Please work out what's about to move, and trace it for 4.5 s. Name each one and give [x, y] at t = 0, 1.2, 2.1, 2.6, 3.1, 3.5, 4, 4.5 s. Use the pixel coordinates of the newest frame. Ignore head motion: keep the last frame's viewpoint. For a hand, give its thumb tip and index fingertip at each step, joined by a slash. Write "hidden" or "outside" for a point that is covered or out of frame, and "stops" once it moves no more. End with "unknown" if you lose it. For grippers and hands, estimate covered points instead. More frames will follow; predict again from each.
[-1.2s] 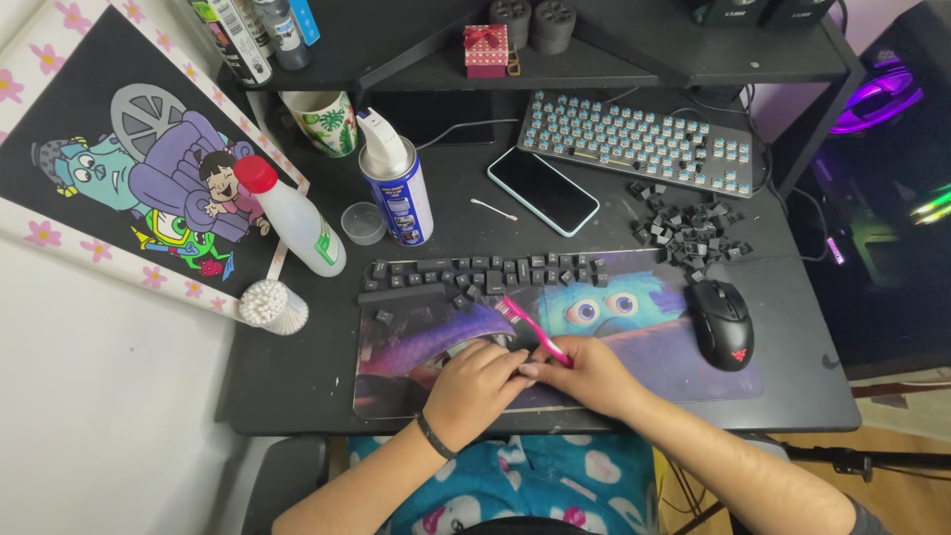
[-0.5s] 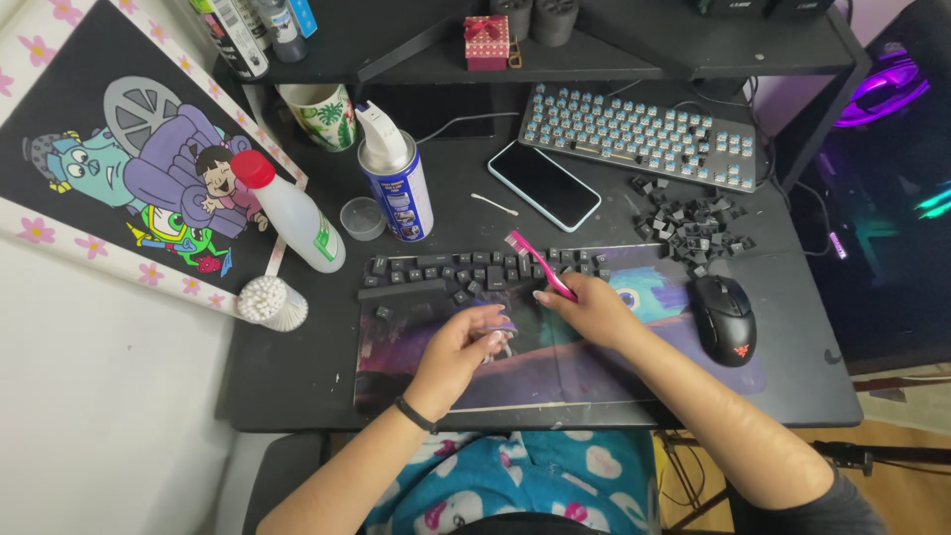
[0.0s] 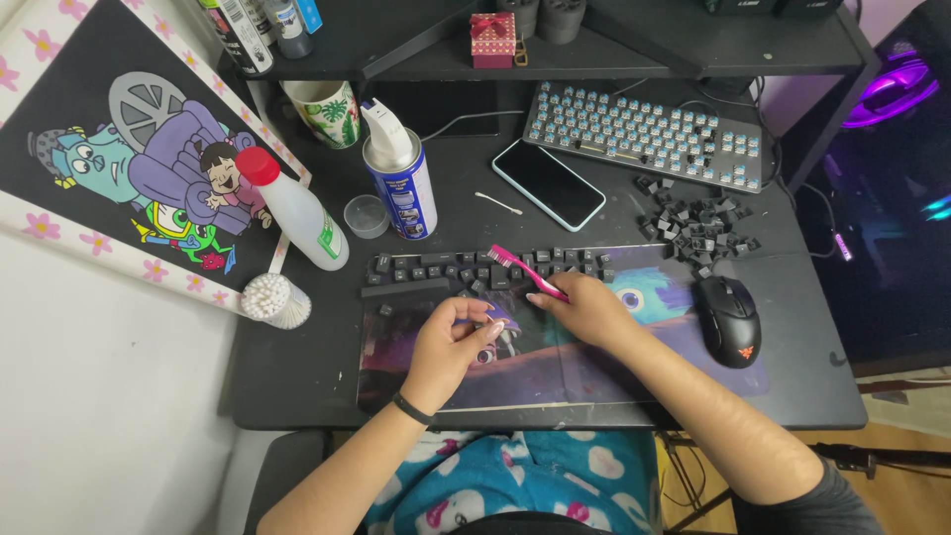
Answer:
pink toothbrush: [532, 275] [524, 280] [524, 285] [517, 322] [525, 331] [534, 324] [542, 317] [538, 314]
left hand: [500, 327]/[486, 309] [513, 332]/[506, 319] [505, 341]/[497, 303] [499, 338]/[489, 292] [502, 337]/[488, 290] [502, 341]/[493, 295] [502, 343]/[496, 298] [507, 344]/[503, 303]
right hand: [537, 299]/[543, 297] [529, 303]/[538, 289] [526, 300]/[528, 288] [530, 323]/[539, 324] [536, 333]/[557, 326] [547, 326]/[569, 317] [557, 317]/[579, 310] [551, 317]/[571, 310]

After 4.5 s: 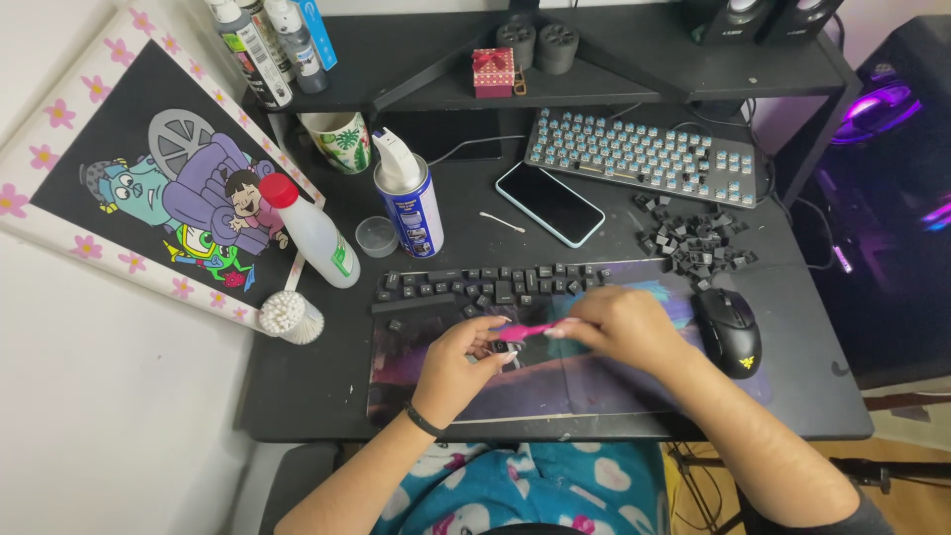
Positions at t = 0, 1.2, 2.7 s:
left hand: [510, 358]/[505, 319] [514, 360]/[506, 321] [485, 323]/[506, 332]

